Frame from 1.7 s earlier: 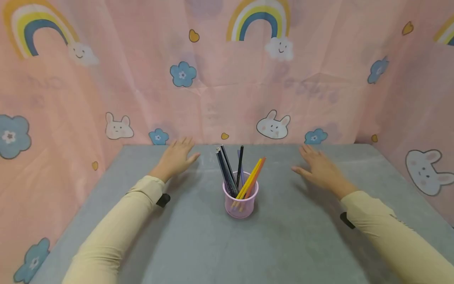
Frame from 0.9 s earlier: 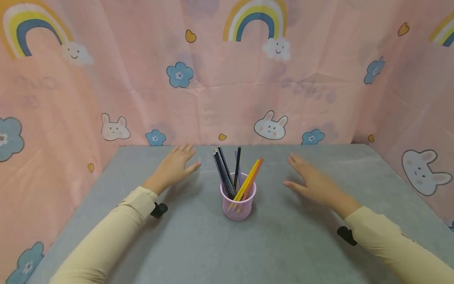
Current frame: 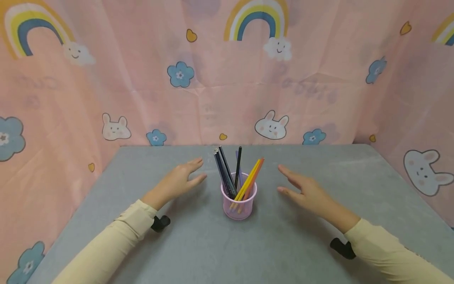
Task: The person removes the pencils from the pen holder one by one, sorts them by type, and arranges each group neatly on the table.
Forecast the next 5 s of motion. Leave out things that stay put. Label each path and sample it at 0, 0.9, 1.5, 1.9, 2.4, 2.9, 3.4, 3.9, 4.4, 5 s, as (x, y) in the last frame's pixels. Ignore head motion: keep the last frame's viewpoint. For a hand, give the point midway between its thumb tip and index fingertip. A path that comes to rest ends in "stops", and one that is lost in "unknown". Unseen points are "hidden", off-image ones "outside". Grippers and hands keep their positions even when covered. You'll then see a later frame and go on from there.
left hand: (212, 168) (222, 176) (227, 183) (230, 181) (230, 184) stops
right hand: (283, 178) (276, 185) (272, 187) (274, 187) (270, 184) (268, 176) (264, 173) (262, 170) (259, 168) (264, 161)

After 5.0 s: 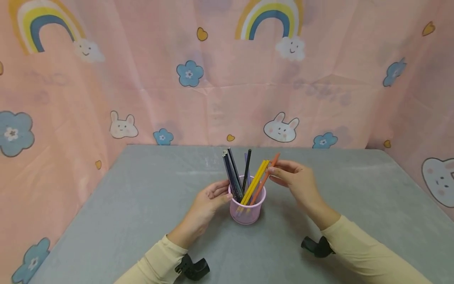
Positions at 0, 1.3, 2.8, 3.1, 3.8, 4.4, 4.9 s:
orange pencil with yellow eraser: (263, 181) (276, 171) (289, 175) (289, 184) (287, 194) (287, 198) (285, 200)
right hand: (274, 164) (288, 153) (297, 152) (294, 159) (288, 172) (289, 178) (288, 182)

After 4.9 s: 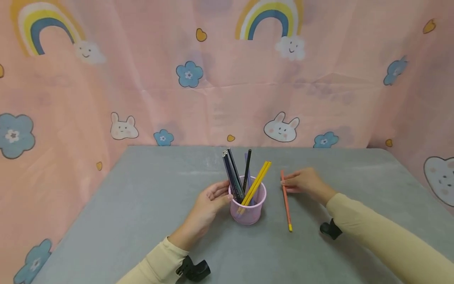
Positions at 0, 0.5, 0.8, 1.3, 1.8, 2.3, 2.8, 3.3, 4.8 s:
right hand: (288, 182) (286, 183) (287, 183) (286, 183) (287, 182) (285, 179) (283, 180) (282, 178) (271, 172)

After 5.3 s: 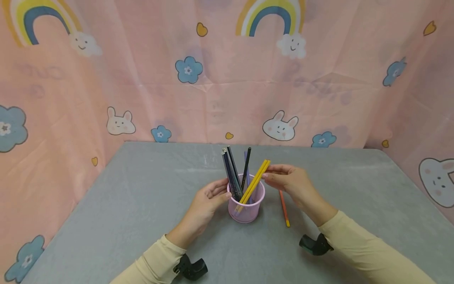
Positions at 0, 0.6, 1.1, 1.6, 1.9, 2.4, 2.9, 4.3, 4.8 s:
yellow pencil with blue eraser: (255, 187) (255, 187) (261, 182) (264, 178) (270, 172) (277, 167) (293, 159) (301, 190) (300, 194)
right hand: (269, 171) (269, 171) (276, 166) (280, 158) (284, 153) (294, 146) (304, 139) (302, 165) (299, 169)

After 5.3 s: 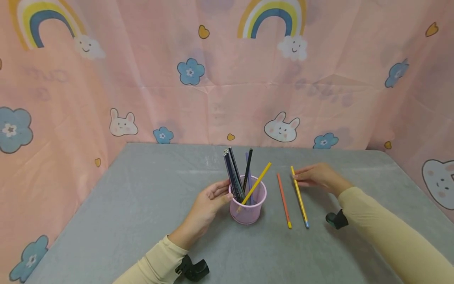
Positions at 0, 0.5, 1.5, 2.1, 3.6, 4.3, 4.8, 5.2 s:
yellow pencil with blue eraser: (254, 188) (254, 188) (254, 188) (254, 188) (254, 188) (257, 181) (265, 167) (271, 163)
right hand: (299, 175) (299, 179) (295, 173) (279, 170) (269, 170) (274, 161) (283, 144) (290, 139)

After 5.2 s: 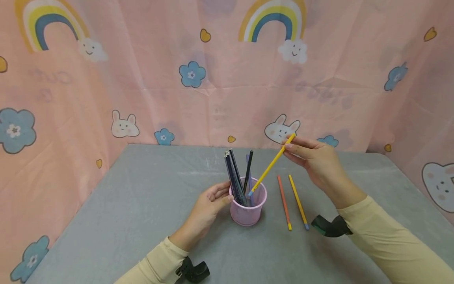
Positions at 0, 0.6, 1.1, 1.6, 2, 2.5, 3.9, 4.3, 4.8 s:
yellow pencil with blue eraser: (272, 164) (284, 160) (292, 163) (298, 166) (301, 168) (308, 173) (311, 189) (311, 193) (311, 196)
right hand: (290, 141) (302, 137) (309, 138) (313, 142) (314, 143) (317, 147) (310, 163) (309, 166) (309, 171)

